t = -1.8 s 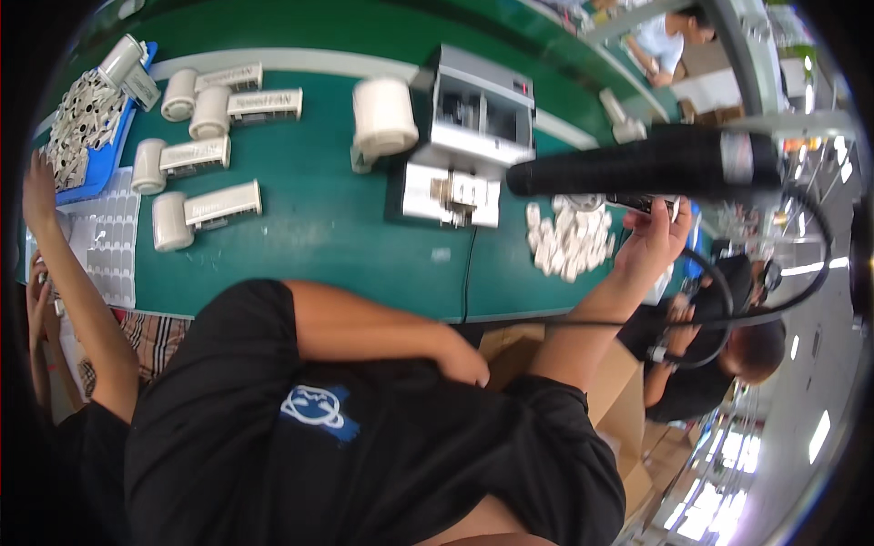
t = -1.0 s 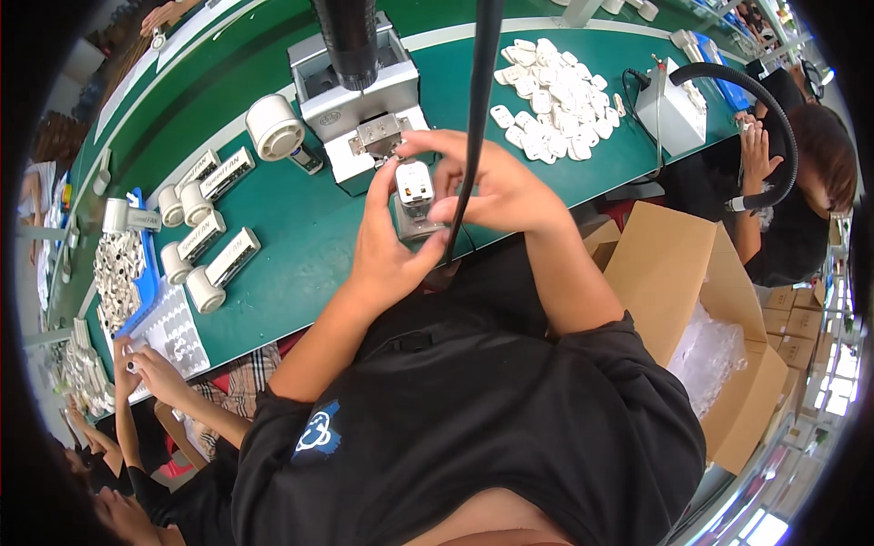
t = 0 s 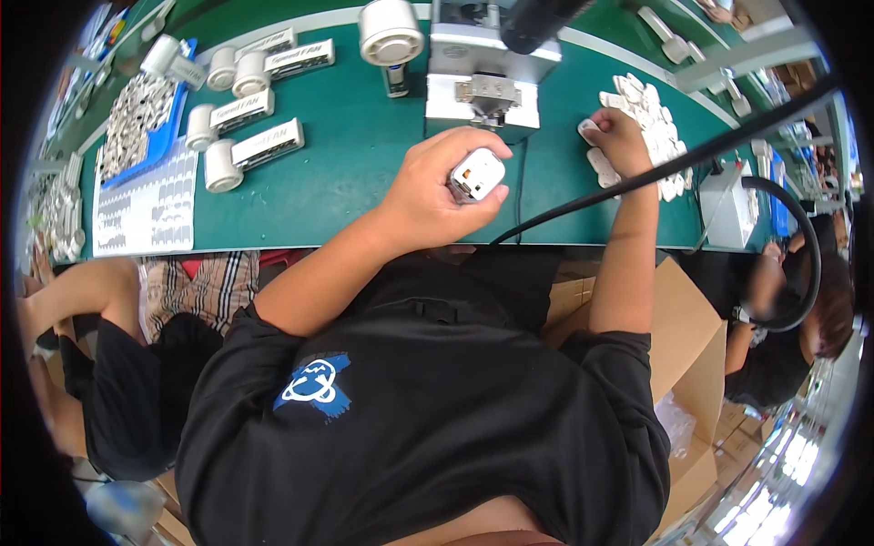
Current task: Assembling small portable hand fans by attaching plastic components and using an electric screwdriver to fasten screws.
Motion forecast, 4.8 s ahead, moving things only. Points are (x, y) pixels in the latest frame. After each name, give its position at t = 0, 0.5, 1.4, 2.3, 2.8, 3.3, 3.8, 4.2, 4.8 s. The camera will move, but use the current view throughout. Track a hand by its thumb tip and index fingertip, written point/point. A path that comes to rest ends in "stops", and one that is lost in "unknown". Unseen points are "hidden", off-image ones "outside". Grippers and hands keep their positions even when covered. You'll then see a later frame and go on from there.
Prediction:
white hand fan: (472, 180) (448, 197) (403, 171) (452, 186) (454, 188) (429, 171) (450, 176) (449, 178) (454, 191)
black electric screwdriver: (539, 20) (539, 20) (589, 36) (610, 143) (597, 140) (589, 41) (650, 121) (593, 108) (714, 148)
small white plastic end cap: (589, 130) (481, 190) (451, 168) (502, 178) (505, 181) (466, 174) (486, 176) (492, 177) (496, 175)
left hand: (500, 193)/(502, 159) (499, 212)/(504, 177) (482, 202)/(456, 134) (517, 212)/(501, 145) (518, 216)/(505, 149) (497, 210)/(472, 138) (512, 214)/(491, 144) (515, 213)/(495, 145) (500, 212)/(484, 146)
right hand: (590, 134)/(597, 124) (479, 189)/(473, 168) (531, 36)/outside (698, 199)/(672, 18) (658, 207)/(660, 31) (534, 46)/outside (732, 162)/(718, 15) (666, 151)/outside (710, 178)/(724, 35)

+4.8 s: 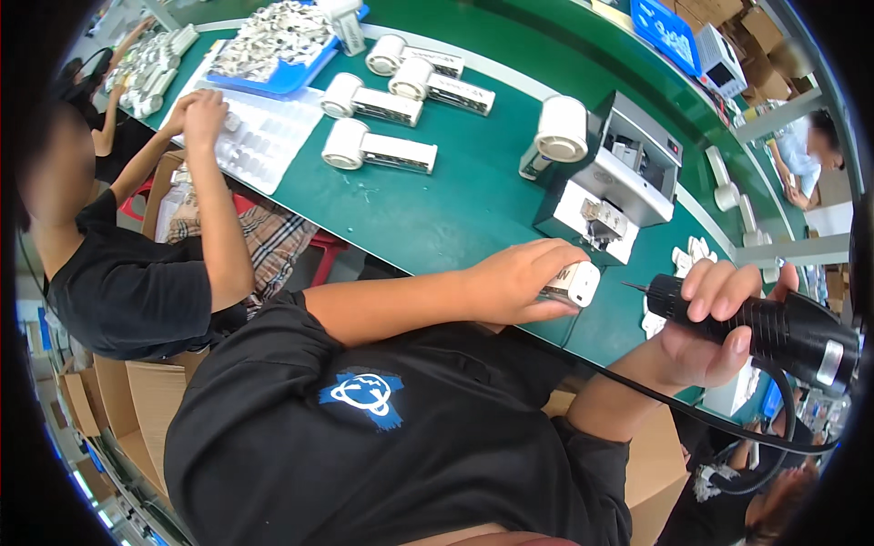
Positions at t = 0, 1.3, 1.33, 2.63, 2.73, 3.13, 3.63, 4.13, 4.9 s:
white hand fan: (564, 284) (359, 171) (360, 169) (342, 171) stops
black electric screwdriver: (751, 325) (753, 241) (755, 240) (763, 187) stops
left hand: (571, 314)/(587, 257) (356, 198)/(378, 160) (358, 197)/(377, 159) (503, 55)/(507, 48) (506, 56)/(509, 49) (525, 101)/(535, 96) (528, 97)/(540, 97) (526, 97)/(539, 97) (512, 91)/(523, 91)
right hand: (742, 344)/(789, 248) (670, 243)/(701, 209) (669, 242)/(701, 208) (673, 191)/(673, 182) (658, 187)/(658, 178) (628, 190)/(626, 181) (626, 188)/(623, 179) (634, 192)/(633, 186) unknown

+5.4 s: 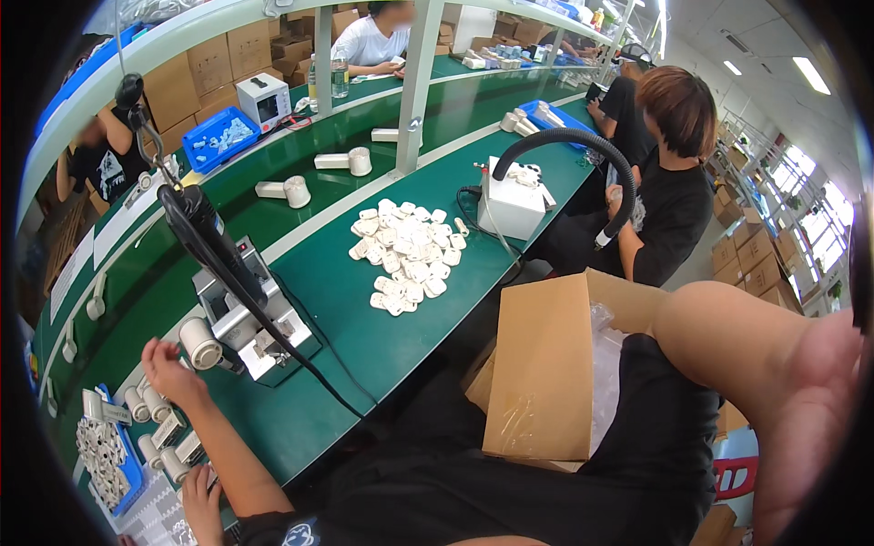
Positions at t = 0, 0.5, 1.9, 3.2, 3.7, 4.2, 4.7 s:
white hand fan: (285, 191) (285, 191) (285, 191) (285, 191) (285, 191) (285, 191) (239, 222)
right hand: (827, 409)/(822, 387) (787, 370)/(781, 353) (745, 367)/(738, 348) (737, 329)/(735, 299) (765, 336)/(763, 291) (364, 82)/(348, 80) (253, 236)/(247, 209)

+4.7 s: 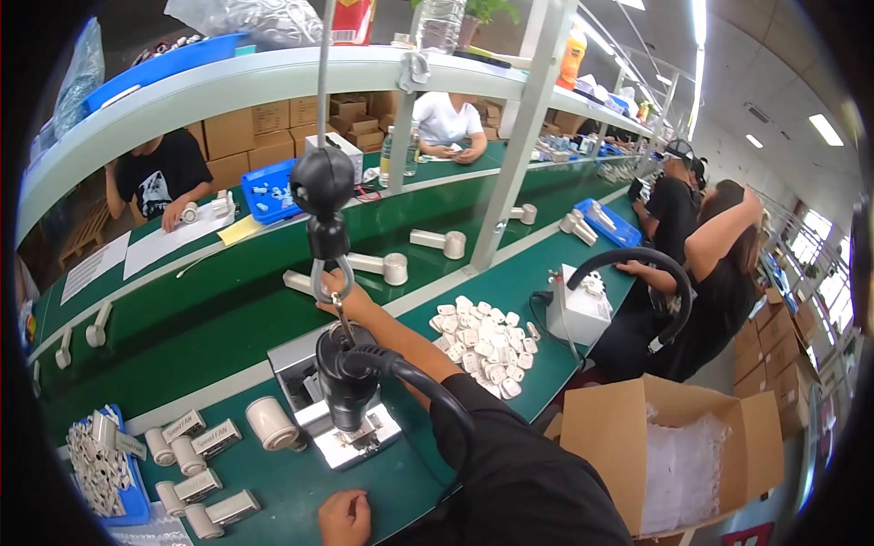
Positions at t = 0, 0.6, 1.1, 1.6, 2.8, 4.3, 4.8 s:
white hand fan: (311, 285) (476, 404) (395, 482) (327, 511) (362, 483) (371, 487) (353, 493)
black electric screwdriver: (347, 378) (347, 378) (347, 378) (347, 378) (347, 378) (402, 461) (384, 399)
small white plastic end cap: hidden hidden hidden (468, 324) (369, 475) (385, 472) (360, 484)
left hand: (363, 500)/(361, 494) (377, 501)/(371, 482) (382, 524)/(339, 484) (327, 529)/(297, 491) (394, 490)/(361, 454) (410, 486)/(375, 455) (387, 501)/(359, 463)
right hand: (324, 304)/(321, 274) (509, 404)/(477, 363) (437, 473)/(384, 446) (471, 336)/(464, 324) (403, 441)/(404, 370) (425, 485)/(383, 403) (384, 414)/(362, 347)

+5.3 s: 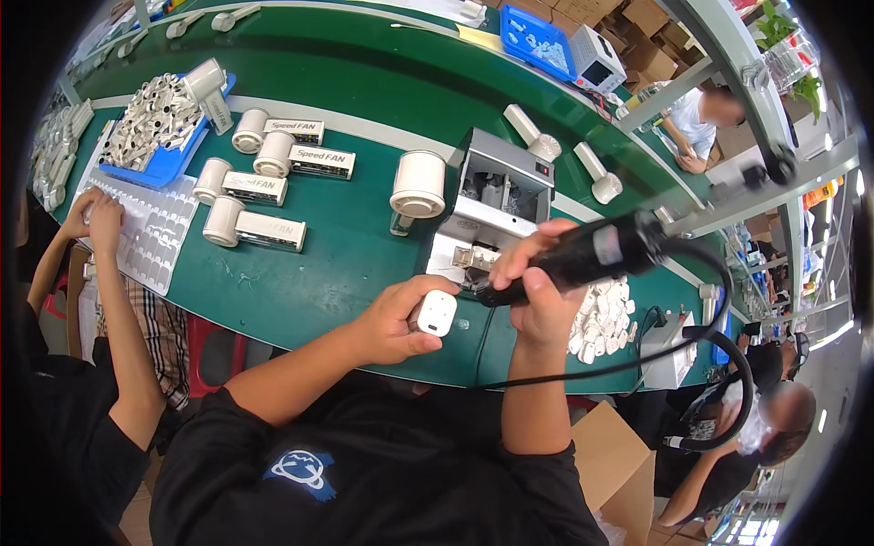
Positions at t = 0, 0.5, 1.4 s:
black electric screwdriver: (576, 259) (579, 262) (657, 190)
left hand: (442, 347)/(452, 290) (447, 349)/(456, 291) (423, 346)/(442, 282)
right hand: (520, 273)/(547, 224) (531, 272)/(555, 226) (642, 167)/(672, 158)

